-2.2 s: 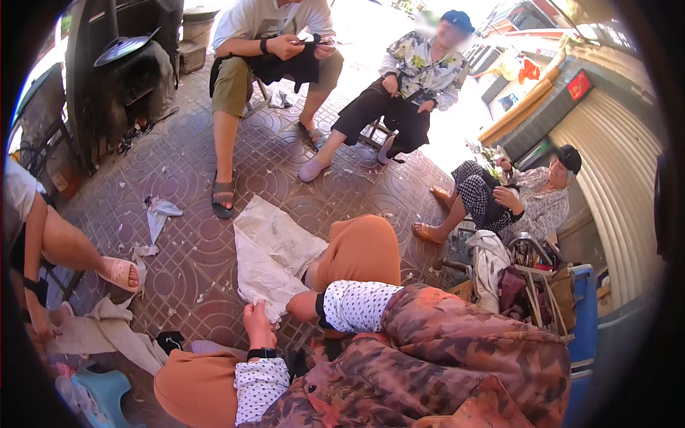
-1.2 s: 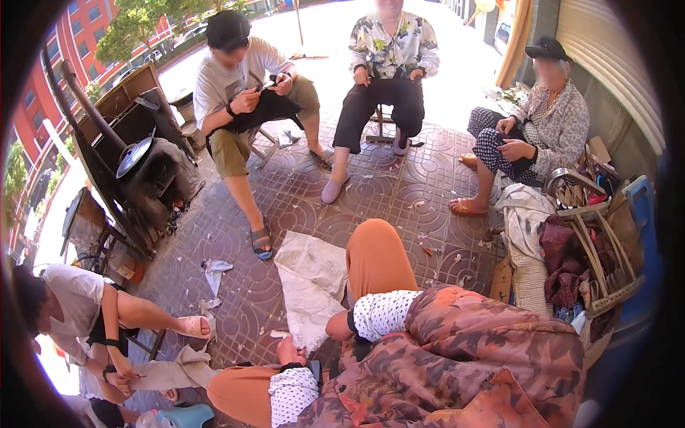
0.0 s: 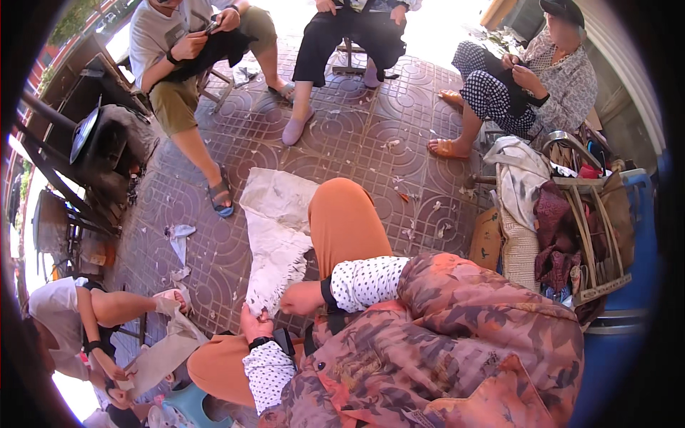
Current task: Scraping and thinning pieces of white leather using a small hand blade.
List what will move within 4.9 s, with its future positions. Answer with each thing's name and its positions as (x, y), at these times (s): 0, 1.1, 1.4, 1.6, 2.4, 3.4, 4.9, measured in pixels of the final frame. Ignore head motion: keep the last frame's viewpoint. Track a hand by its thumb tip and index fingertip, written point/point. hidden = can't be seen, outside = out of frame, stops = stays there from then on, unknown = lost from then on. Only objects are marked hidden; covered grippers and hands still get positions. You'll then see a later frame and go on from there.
white perforated leather piece: (276, 233) (250, 227) (248, 250) (230, 245) (239, 301) (233, 312) (221, 281)
small metal hand snips: (274, 309) (288, 164) (276, 170) (269, 167) (226, 203) (218, 228) (222, 324)
left hand: (244, 303)/(251, 298) (167, 291)/(173, 287) (170, 297)/(174, 291) (172, 296)/(172, 289) (173, 306)/(177, 305) (166, 327)/(172, 326) (169, 321)/(175, 308)
right hand: (286, 313)/(289, 310) (287, 176)/(285, 182) (276, 182)/(277, 188) (271, 182)/(272, 189) (226, 216)/(231, 219) (211, 242)/(212, 246) (233, 335)/(218, 318)

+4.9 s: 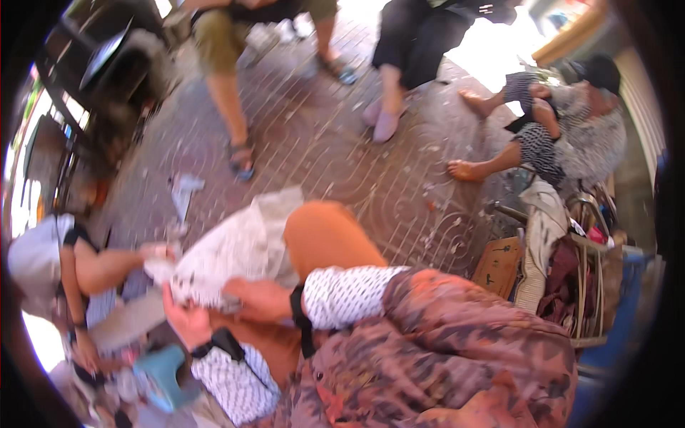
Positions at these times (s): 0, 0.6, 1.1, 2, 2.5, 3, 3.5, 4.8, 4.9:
white perforated leather piece: (236, 248) (228, 247) (246, 249) (227, 254) (251, 230) (260, 284) (238, 293) (258, 309) (269, 292)
small metal hand snips: (230, 300) (244, 249) hidden hidden hidden hidden hidden hidden hidden
left hand: (166, 285)/(175, 270) (164, 265)/(172, 262) (175, 257)/(180, 256) (166, 268)/(170, 266) (191, 230)/(191, 229) (196, 264)/(197, 253) (193, 280)/(192, 269) (223, 343)/(215, 328) (222, 339)/(213, 327)
right hand: (241, 314)/(227, 292) (247, 253)/(243, 248) (265, 227)/(262, 220) (244, 224)/(243, 220) (281, 169)/(278, 170) (355, 292)/(354, 277) (294, 330)/(291, 329) (280, 253)/(260, 244) (302, 210)/(287, 199)

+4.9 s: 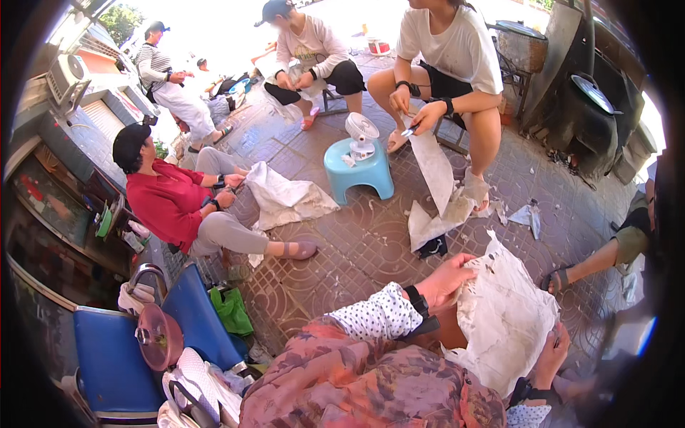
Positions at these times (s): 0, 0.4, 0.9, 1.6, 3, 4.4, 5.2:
white perforated leather piece: (503, 316) (505, 322) (513, 327) (517, 312) (524, 318) (525, 314) (526, 313)
small metal hand snips: hidden hidden hidden (506, 355) (499, 308) stops
left hand: (477, 272)/(480, 263) (481, 276)/(483, 266) (491, 274)/(493, 263) (475, 283)/(470, 278) (488, 296)/(491, 295) (488, 302)/(494, 299) (489, 304)/(495, 299)
right hand: (551, 336)/(558, 324) (548, 348)/(548, 348) (564, 356)/(565, 355) (503, 348)/(506, 341) (494, 321)/(503, 308) stops

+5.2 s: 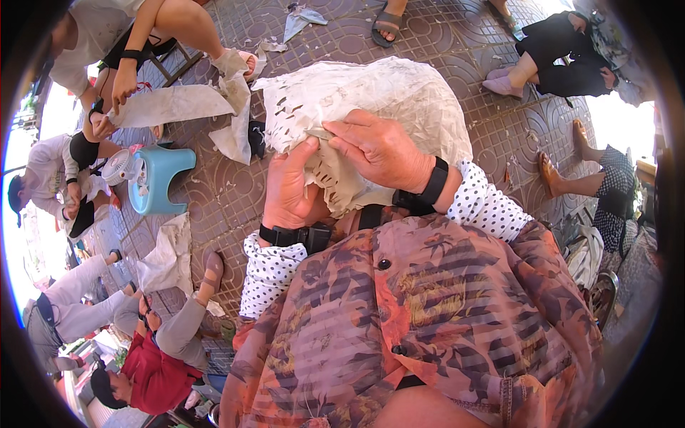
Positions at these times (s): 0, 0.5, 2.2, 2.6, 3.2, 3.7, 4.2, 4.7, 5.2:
white perforated leather piece: (364, 94) (358, 92) (358, 93) (356, 96) (350, 91) (356, 90) stops
small metal hand snips: (322, 132) (344, 108) (319, 131) (318, 133) (336, 104) (320, 127) stops
left hand: (311, 141)/(316, 125) (306, 137)/(313, 122) (305, 139)/(302, 121) (305, 139)/(303, 122) (302, 137)/(302, 122) stops
right hand: (339, 144)/(330, 126) (351, 124)/(347, 105) (335, 142)/(324, 125) (334, 144)/(325, 128) (346, 119)/(340, 104) (333, 141)/(328, 122) stops

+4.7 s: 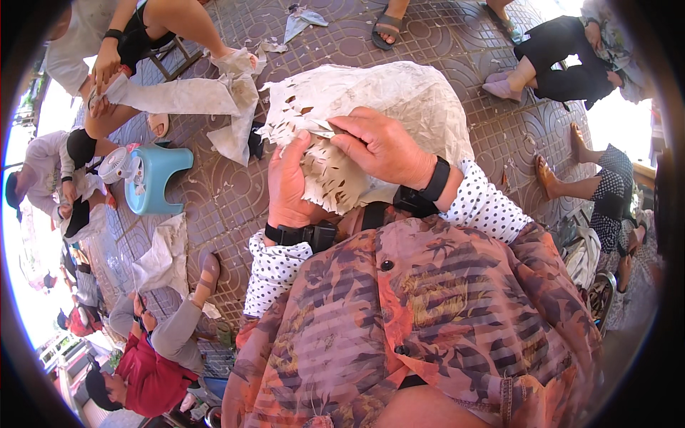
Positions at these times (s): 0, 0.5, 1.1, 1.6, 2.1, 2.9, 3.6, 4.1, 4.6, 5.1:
white perforated leather piece: (362, 94) (362, 94) (360, 93) (359, 92) (358, 93) (348, 116) (361, 89) stops
small metal hand snips: (326, 128) (327, 127) (325, 129) (321, 128) (322, 128) (352, 92) (327, 121) stops
right hand: (340, 141)/(333, 122) (341, 139)/(333, 124) (340, 138)/(331, 123) (337, 140)/(328, 123) (337, 140)/(330, 125) (363, 106)/(356, 93) (341, 132)/(333, 115) (338, 134)/(333, 119) stops

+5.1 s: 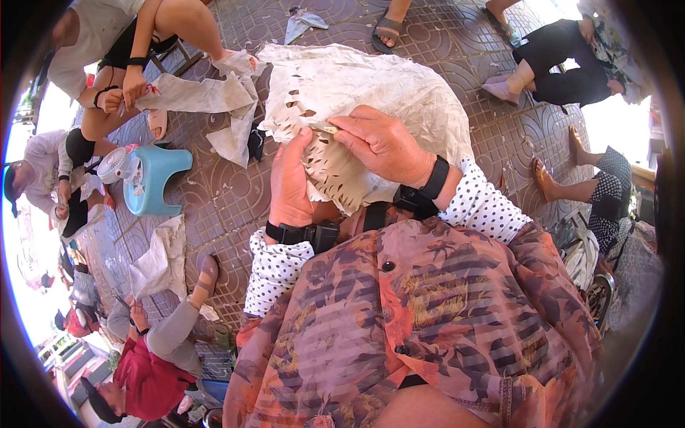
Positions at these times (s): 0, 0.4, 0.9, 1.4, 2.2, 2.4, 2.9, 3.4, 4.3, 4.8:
white perforated leather piece: (362, 91) (362, 92) (353, 123) (390, 89) (416, 89) (434, 93) (414, 79) (417, 95) (404, 87) (412, 95)
small metal hand snips: (327, 126) (325, 126) (373, 100) (354, 117) (392, 109) (393, 109) (388, 107) (388, 115) (388, 112) (391, 107)
left hand: (304, 131)/(314, 121) (307, 132)/(317, 120) (278, 121)/(294, 110) (274, 122)/(293, 127) (332, 95)/(344, 88) (357, 86)/(371, 81) (358, 103)/(365, 92) (362, 105)/(368, 95) (364, 108)/(372, 98) (360, 104)/(366, 97)
right hand: (343, 138)/(335, 123) (340, 138)/(331, 122) (381, 113)/(377, 98) (365, 129)/(360, 114) (401, 124)/(394, 103) (402, 125)/(397, 104) (398, 125)/(397, 103) (395, 129)/(394, 109) (399, 125)/(395, 112) (399, 123)/(397, 108)

